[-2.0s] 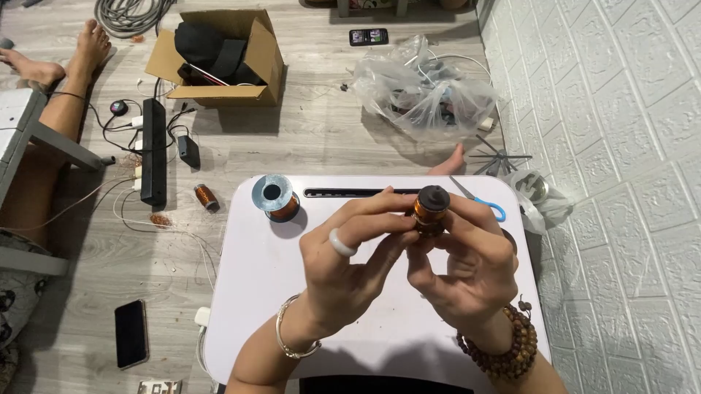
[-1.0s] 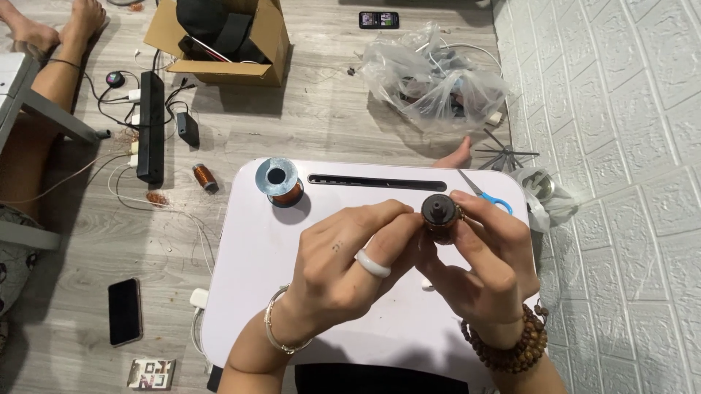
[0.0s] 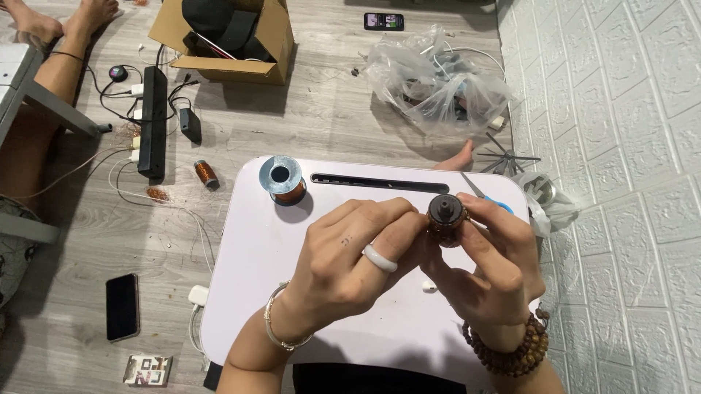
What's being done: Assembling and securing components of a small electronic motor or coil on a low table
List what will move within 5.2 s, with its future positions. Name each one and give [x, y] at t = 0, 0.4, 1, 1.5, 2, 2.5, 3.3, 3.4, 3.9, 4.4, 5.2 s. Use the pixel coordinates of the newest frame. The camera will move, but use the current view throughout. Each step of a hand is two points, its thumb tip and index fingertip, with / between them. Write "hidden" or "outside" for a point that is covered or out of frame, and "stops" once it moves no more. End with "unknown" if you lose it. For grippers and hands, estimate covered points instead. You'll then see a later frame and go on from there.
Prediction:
copper-wound motor armature: [446, 221] [451, 217] [450, 221] [440, 228] [439, 227] [464, 233] [471, 250] [471, 250] [462, 258] [463, 262] [468, 264]
left hand: [430, 232]/[422, 218] [419, 230]/[426, 208] [420, 233]/[423, 227] [419, 233]/[421, 221] [422, 237]/[423, 217] [444, 250]/[446, 235] [455, 275]/[448, 258] [452, 269]/[448, 249] [440, 264]/[424, 242] [448, 268]/[441, 238] [449, 277]/[447, 243]
right hand: [417, 233]/[465, 235] [429, 241]/[478, 221] [424, 245]/[482, 225] [434, 260]/[469, 218] [449, 253]/[460, 206] [471, 247]/[451, 223] [467, 266]/[448, 248] [466, 262]/[450, 248] [468, 268]/[442, 240] [476, 270]/[445, 251] [481, 277]/[446, 256]

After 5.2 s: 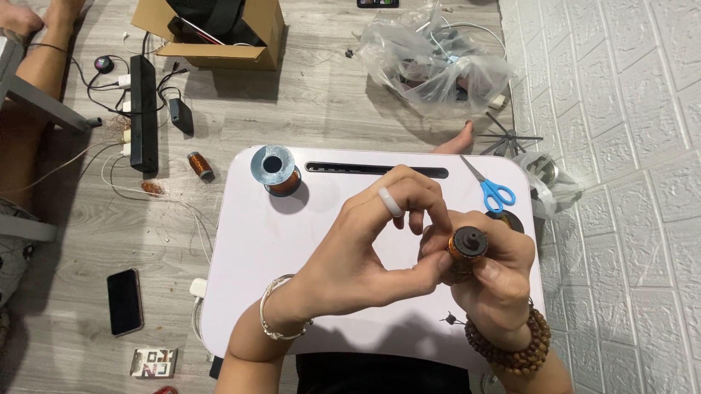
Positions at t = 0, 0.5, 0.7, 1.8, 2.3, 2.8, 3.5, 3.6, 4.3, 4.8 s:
copper-wound motor armature: [463, 252] [465, 252] [465, 252] [471, 248] [461, 237] [445, 209] [436, 205] [444, 204] [459, 210] [435, 206]
left hand: [443, 266]/[440, 231] [443, 265]/[439, 230] [444, 266]/[440, 231] [445, 270]/[442, 242] [441, 259]/[434, 240] [429, 245]/[427, 225] [438, 248]/[432, 228] [435, 228]/[424, 206] [462, 242]/[465, 181] [437, 231]/[458, 178]
right hand: [478, 264]/[441, 243] [476, 261]/[440, 245] [472, 266]/[441, 245] [463, 266]/[443, 249] [451, 258]/[436, 233] [442, 235]/[422, 183] [438, 232]/[461, 218] [458, 215]/[480, 211] [487, 208]/[505, 205] [540, 213]/[546, 204]

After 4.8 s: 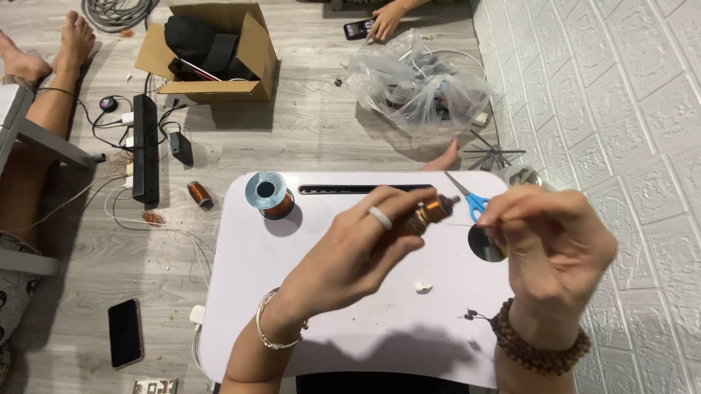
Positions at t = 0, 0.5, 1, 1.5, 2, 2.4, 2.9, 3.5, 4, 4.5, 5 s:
copper-wound motor armature: [415, 220] [398, 220] [399, 234] [403, 235] [384, 217] [386, 227] [383, 229] [393, 241] [396, 250] [392, 263] [388, 269]
left hand: [419, 243]/[435, 193] [404, 245]/[418, 188] [402, 258]/[420, 203] [401, 249]/[410, 219] [384, 234]/[400, 195] [387, 246]/[400, 201] [385, 246]/[399, 206] [394, 261]/[414, 223] [394, 263]/[410, 239] [391, 278]/[414, 254] [382, 285]/[405, 257]
right hand: [510, 223]/[515, 215] [431, 228]/[437, 212] [426, 245]/[424, 247] [462, 216]/[459, 216] [424, 219]/[421, 214] [409, 233]/[404, 232] [404, 238]/[404, 234] [404, 202]/[404, 200] [408, 183]/[407, 177] [430, 166]/[431, 164] [411, 247]/[400, 233]

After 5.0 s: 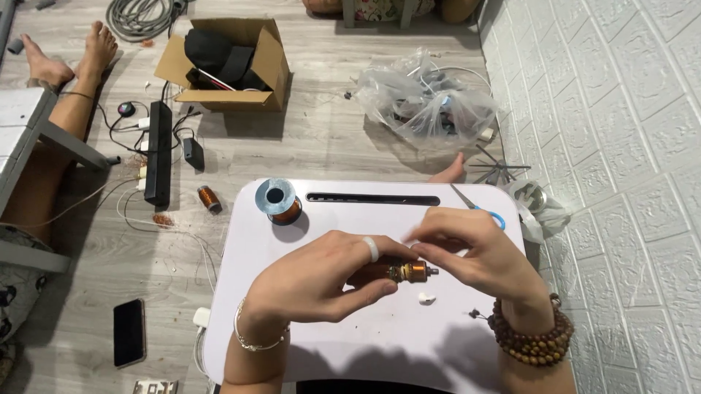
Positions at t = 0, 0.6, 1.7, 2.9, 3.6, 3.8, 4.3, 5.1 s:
copper-wound motor armature: [394, 273] [379, 225] [402, 270] [389, 246] [403, 265] [403, 275] [382, 253] [408, 282]
left hand: [388, 288]/[411, 260] [386, 239]/[390, 209] [400, 288]/[404, 263] [390, 272]/[387, 233] [391, 283]/[389, 270] [392, 296]/[391, 274] [377, 276]/[382, 237] [392, 295]/[394, 275]
right hand: [416, 251]/[406, 238] [422, 264]/[418, 264] [450, 257]/[459, 246] [419, 272]/[421, 257] [425, 276]/[416, 268] [420, 282]/[416, 279] [410, 291]/[408, 283] [417, 278]/[419, 278]

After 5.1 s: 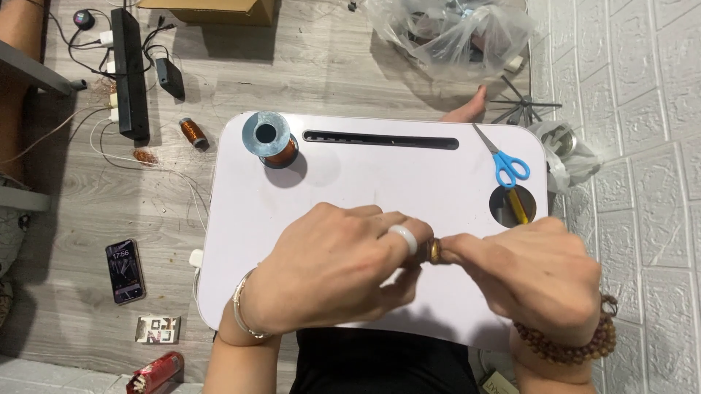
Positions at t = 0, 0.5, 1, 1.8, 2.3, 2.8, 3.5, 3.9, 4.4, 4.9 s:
copper-wound motor armature: [427, 251] [432, 276] [421, 253] [410, 198] [422, 220] [426, 252] [442, 252] [415, 211] [422, 217] [416, 216]
left hand: [407, 264]/[410, 242] [421, 275]/[412, 256] [406, 267]/[428, 228] [413, 226]/[412, 179] [406, 240]/[410, 214] [428, 254]/[411, 232] [434, 266]/[444, 234] [426, 231]/[415, 190] [431, 255]/[428, 197] [406, 241]/[408, 203]
right hand: [439, 248]/[442, 248] [441, 250]/[442, 242] [436, 235]/[429, 228] [425, 220]/[429, 211] [449, 227]/[430, 218] [439, 240]/[441, 245] [442, 233]/[440, 233] [442, 230]/[433, 224] [432, 244]/[433, 234] [427, 235]/[420, 231]

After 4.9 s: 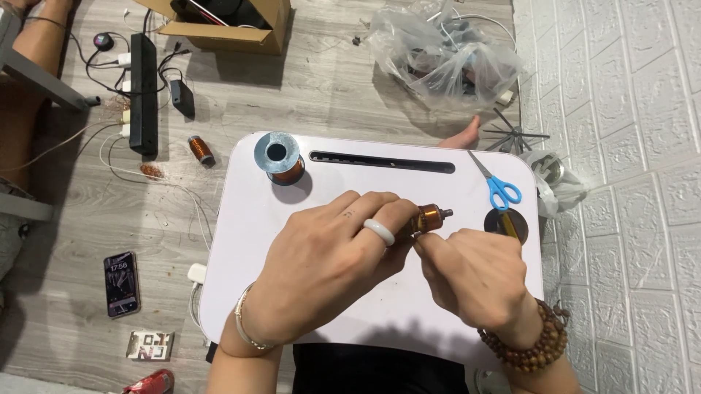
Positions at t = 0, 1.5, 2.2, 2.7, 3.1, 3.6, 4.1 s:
copper-wound motor armature: [416, 222] [440, 228] [443, 224] [468, 208] [475, 184] [457, 175] [466, 195]
left hand: [406, 246]/[409, 210] [428, 240]/[433, 226] [448, 243]/[459, 203] [445, 220]/[473, 187] [452, 205]/[461, 184] [444, 187]/[441, 179] [454, 191]/[458, 191]
right hand: [425, 242]/[419, 238] [474, 217]/[479, 211] [452, 241]/[467, 206] [469, 228]/[480, 190] [475, 207]/[486, 165] [443, 206]/[447, 154] [463, 215]/[461, 165]

